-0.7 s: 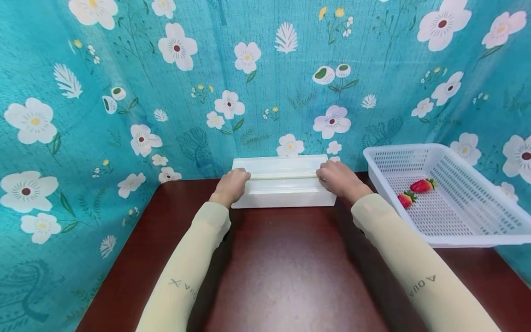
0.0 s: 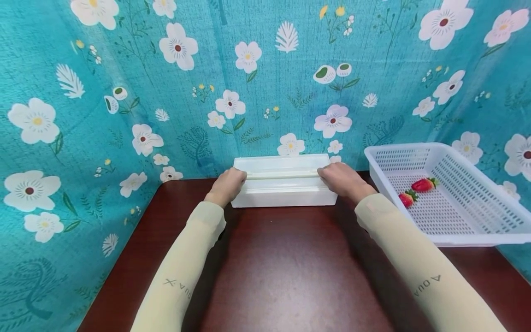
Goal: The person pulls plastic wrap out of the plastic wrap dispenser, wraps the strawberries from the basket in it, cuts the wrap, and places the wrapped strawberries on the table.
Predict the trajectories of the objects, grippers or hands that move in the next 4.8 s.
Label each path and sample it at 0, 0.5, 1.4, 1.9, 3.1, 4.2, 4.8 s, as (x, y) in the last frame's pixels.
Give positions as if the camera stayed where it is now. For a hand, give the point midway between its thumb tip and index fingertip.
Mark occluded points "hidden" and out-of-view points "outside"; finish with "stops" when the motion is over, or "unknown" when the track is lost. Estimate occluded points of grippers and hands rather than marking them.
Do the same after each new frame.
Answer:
clear plastic wrap sheet: (283, 181) (283, 179) (283, 180) (283, 180) (284, 182) (284, 190) (285, 193)
left hand: (247, 183) (244, 182) (245, 183) (242, 188) (242, 191) (239, 206) (238, 209)
right hand: (327, 178) (328, 180) (332, 182) (333, 183) (337, 184) (339, 196) (344, 204)

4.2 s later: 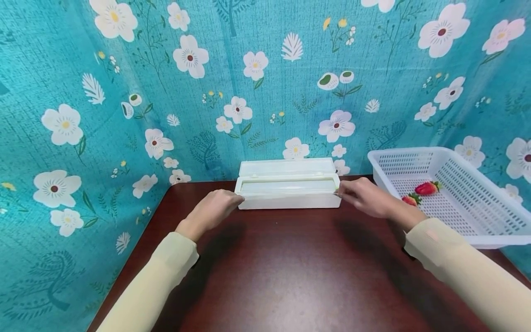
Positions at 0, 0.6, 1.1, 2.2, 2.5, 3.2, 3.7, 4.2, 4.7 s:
clear plastic wrap sheet: (290, 191) (290, 194) (290, 195) (291, 201) (290, 203) (291, 208) (291, 211) (291, 216) (291, 224)
left hand: (245, 206) (245, 209) (244, 208) (241, 220) (239, 222) (238, 229) (237, 234) (237, 241) (241, 254)
right hand: (342, 197) (347, 205) (347, 207) (353, 219) (353, 221) (354, 227) (356, 234) (357, 244) (354, 256)

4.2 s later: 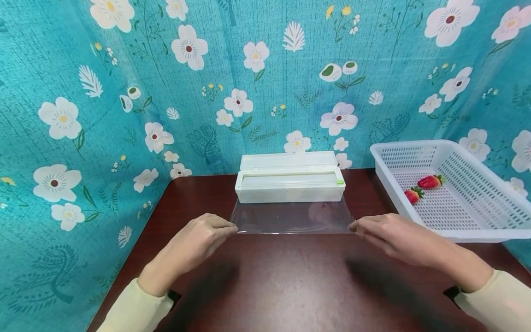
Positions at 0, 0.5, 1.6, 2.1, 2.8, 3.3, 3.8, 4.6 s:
clear plastic wrap sheet: (292, 211) (293, 219) (293, 224) stops
left hand: (238, 236) (243, 249) (250, 257) (254, 257) (255, 255) (255, 256) (254, 256) (247, 258)
right hand: (358, 239) (355, 251) (350, 258) stops

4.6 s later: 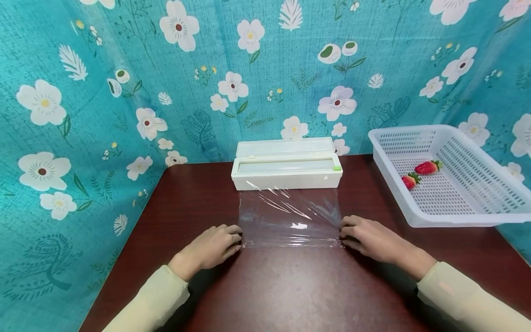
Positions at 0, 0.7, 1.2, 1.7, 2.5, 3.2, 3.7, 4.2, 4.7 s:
left hand: (244, 246) (246, 243) (245, 240) (245, 238) (253, 239) (263, 239) (275, 232) (281, 235) (280, 232)
right hand: (346, 243) (345, 237) (345, 235) (343, 232) (345, 235) (356, 227) (404, 159) (408, 167) (409, 189)

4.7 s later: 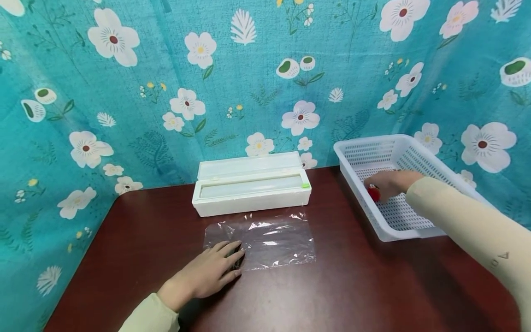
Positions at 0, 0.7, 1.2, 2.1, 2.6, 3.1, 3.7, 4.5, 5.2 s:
red strawberry with pale top: (373, 194) (377, 195) (380, 174) (316, 204) (278, 223) (267, 234) (261, 235) (255, 233) (255, 237)
left hand: (248, 261) (247, 262) (247, 260) (245, 250) (268, 233) (269, 239) (262, 240) (258, 238) (257, 241)
right hand: (377, 200) (383, 201) (385, 182) (320, 208) (280, 225) (272, 238) (271, 238) (266, 238) (264, 240)

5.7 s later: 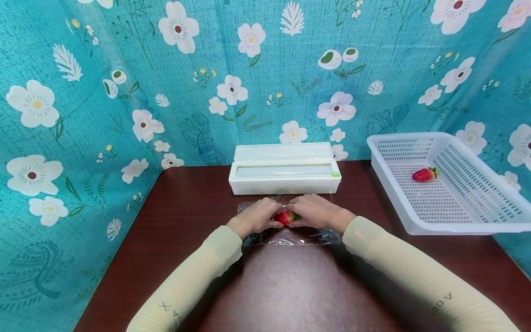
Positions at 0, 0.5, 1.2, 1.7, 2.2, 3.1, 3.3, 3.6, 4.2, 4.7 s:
clear plastic wrap sheet: (290, 231) (290, 231) (286, 221) (286, 220) (286, 219) (286, 214) stops
left hand: (287, 221) (282, 218) (245, 247) (242, 247) (241, 244) (241, 229) (241, 225) (243, 221) stops
right hand: (293, 221) (301, 214) (342, 246) (344, 245) (344, 241) (344, 224) (343, 221) (342, 218) stops

